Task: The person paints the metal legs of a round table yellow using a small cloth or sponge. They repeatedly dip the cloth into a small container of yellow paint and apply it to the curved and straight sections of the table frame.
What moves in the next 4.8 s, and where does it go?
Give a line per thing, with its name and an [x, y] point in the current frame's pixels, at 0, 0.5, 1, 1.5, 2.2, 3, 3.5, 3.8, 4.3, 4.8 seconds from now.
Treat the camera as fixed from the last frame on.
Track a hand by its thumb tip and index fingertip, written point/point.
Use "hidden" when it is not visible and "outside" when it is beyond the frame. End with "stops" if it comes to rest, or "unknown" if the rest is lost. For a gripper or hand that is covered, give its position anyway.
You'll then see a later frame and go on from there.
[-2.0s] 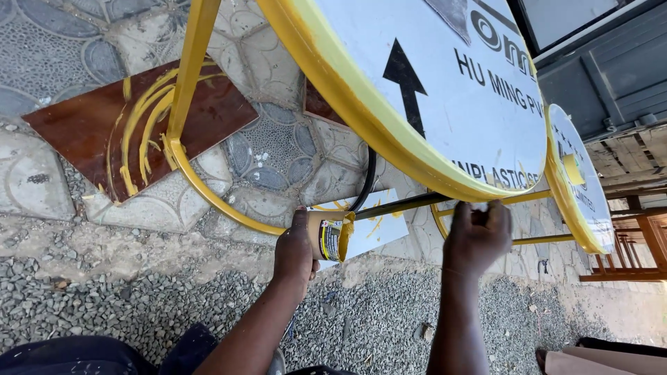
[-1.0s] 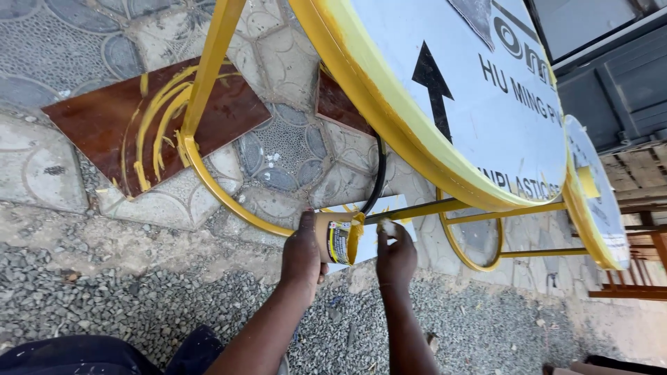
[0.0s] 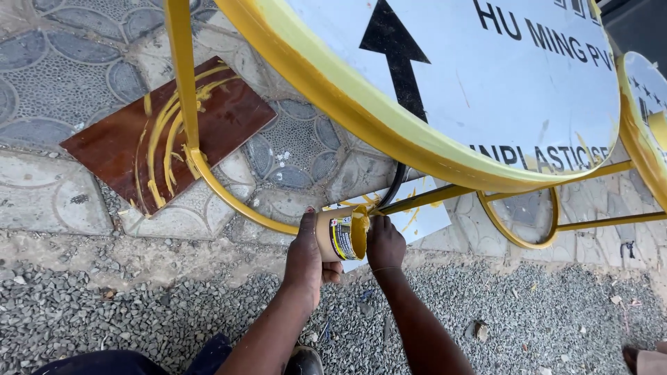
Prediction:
small tan container of yellow paint: [342, 234] [324, 235] [316, 227] [340, 252] [369, 290] [359, 287] [361, 300] [355, 307] [357, 309] [374, 318]
small white sponge soaked in yellow paint: [374, 214] hidden hidden hidden [382, 301] [392, 305] [397, 311] [371, 318] [379, 335] [395, 357]
left hand: [314, 208]/[339, 237] [295, 213]/[320, 238] [282, 210]/[310, 232] [306, 238]/[337, 258] [345, 255]/[383, 278] [326, 257]/[355, 283] [332, 261]/[362, 294] [340, 266]/[368, 301] [327, 266]/[361, 304] [347, 272]/[369, 308]
right hand: [374, 229]/[375, 222] [382, 216]/[381, 215] [375, 207]/[376, 209] [441, 204]/[439, 204] [403, 308]/[389, 293] [423, 310]/[398, 295] [400, 328]/[396, 306] [380, 329]/[378, 313] [406, 335]/[390, 324] [434, 353]/[401, 341]

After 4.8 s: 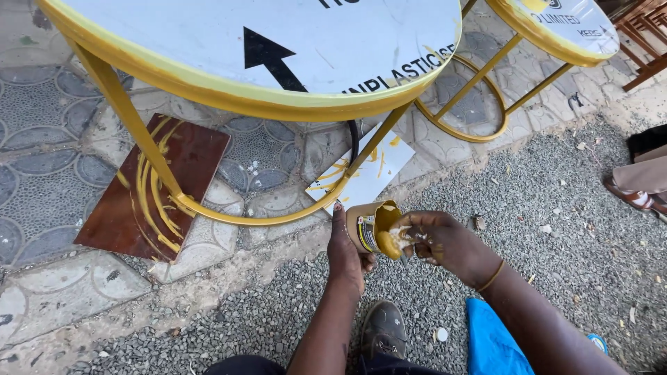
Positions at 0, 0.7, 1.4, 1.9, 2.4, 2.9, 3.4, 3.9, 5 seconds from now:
small tan container of yellow paint: [371, 227] [368, 217] [366, 211] [359, 208] [358, 203] [352, 203] [349, 204] [346, 204] [333, 195]
small white sponge soaked in yellow paint: [394, 241] [391, 214] [391, 212] [389, 205] [383, 216] [390, 199] [378, 181] [362, 146] [367, 166]
left hand: [336, 205]/[366, 224] [340, 203]/[365, 219] [337, 198]/[361, 215] [332, 198]/[357, 210] [330, 191]/[355, 205] [330, 188]/[349, 201] [334, 188]/[344, 199] [332, 186]/[342, 201] [323, 182]/[331, 192]
right hand: [416, 224]/[394, 229] [393, 216]/[396, 214] [410, 204]/[398, 202] [399, 208]/[397, 207] [389, 214]/[378, 210] [391, 201]/[385, 204] [378, 185]/[377, 182] [365, 148]/[361, 148] [370, 167]/[362, 166]

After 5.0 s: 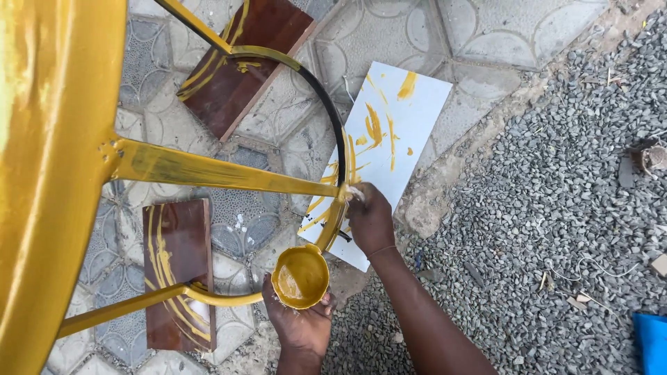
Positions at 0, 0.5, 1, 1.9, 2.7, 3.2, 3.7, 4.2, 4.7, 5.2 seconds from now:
small tan container of yellow paint: [300, 277] [295, 288] [289, 295] [270, 296] [284, 302] [265, 313] [267, 314] [247, 334] [252, 333] [258, 326]
small white sponge soaked in yellow paint: [349, 193] [351, 198] [317, 167] [299, 211] [316, 197] [273, 226] outside [239, 348] [276, 317] [272, 332]
left hand: [269, 279]/[304, 262] [263, 288]/[301, 269] [255, 296]/[295, 279] [228, 303]/[275, 277] [240, 312]/[289, 287] [216, 328]/[270, 299] [219, 321]/[270, 292] [199, 333]/[254, 315] [204, 337]/[259, 325] [216, 329]/[262, 328]
right hand: [351, 195]/[345, 193] [362, 200]/[350, 188] [327, 165]/[305, 170] [281, 224]/[291, 208] [325, 187]/[325, 196] [268, 237]/[279, 218] outside/[199, 362] [238, 349]/[240, 337] [298, 316]/[269, 299] [271, 323]/[267, 317]

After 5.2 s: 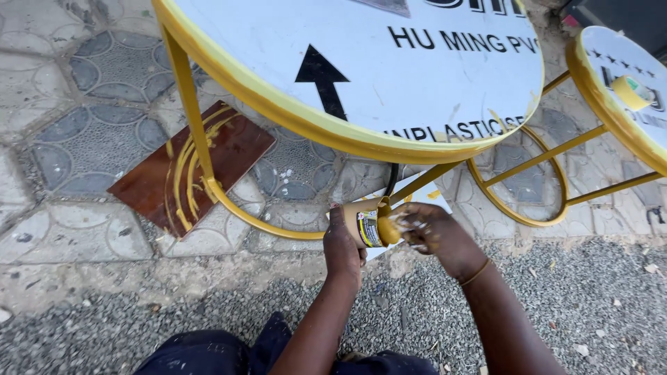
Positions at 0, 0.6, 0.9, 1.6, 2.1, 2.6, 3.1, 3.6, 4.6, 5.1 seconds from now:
small tan container of yellow paint: [367, 223] [382, 224] [379, 222] [374, 226] [369, 224] [365, 223] [358, 224] [358, 226] stops
small white sponge soaked in yellow paint: [394, 227] [482, 168] [446, 169] [415, 205] [454, 179] [478, 171] [392, 201] [430, 204] [356, 230] [383, 227]
left hand: [334, 206]/[358, 228] [354, 202]/[375, 227] [351, 202]/[372, 219] [347, 204]/[369, 220] [345, 204]/[365, 220] [340, 204]/[361, 218] [331, 205]/[355, 221] [334, 207]/[357, 223] [326, 207]/[357, 225] [323, 208]/[350, 230]
right hand: [409, 220]/[398, 218] [482, 181]/[494, 169] [442, 172]/[451, 173] [413, 208]/[418, 203] [448, 176]/[453, 183] [470, 175]/[483, 166] [382, 210]/[388, 206] [430, 207]/[429, 203] [365, 232]/[360, 231] [403, 224]/[387, 211]

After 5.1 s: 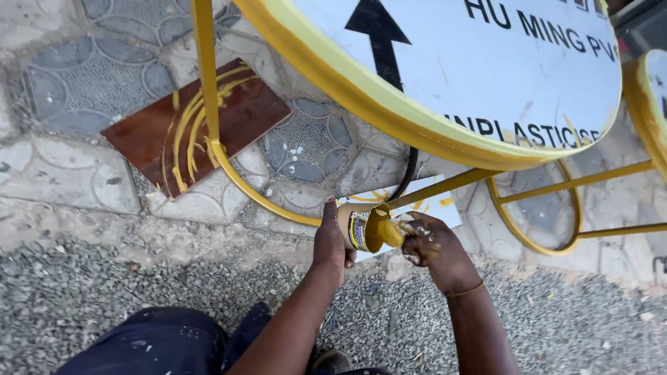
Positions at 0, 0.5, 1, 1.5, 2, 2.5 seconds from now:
small tan container of yellow paint: [362, 227] [368, 226] [345, 221] [330, 221] [321, 218] [318, 212]
small white sponge soaked in yellow paint: [394, 232] [402, 247] [396, 227] hidden hidden hidden
left hand: [333, 200]/[357, 228] [341, 196]/[356, 225] [326, 214]/[331, 211] [296, 212]/[325, 224] [287, 209]/[317, 218] [280, 205]/[314, 215]
right hand: [418, 234]/[401, 216] [403, 234]/[390, 229] [406, 220]/[397, 218] [409, 211]/[411, 206] [432, 197]/[435, 193] [388, 212]/[385, 204]

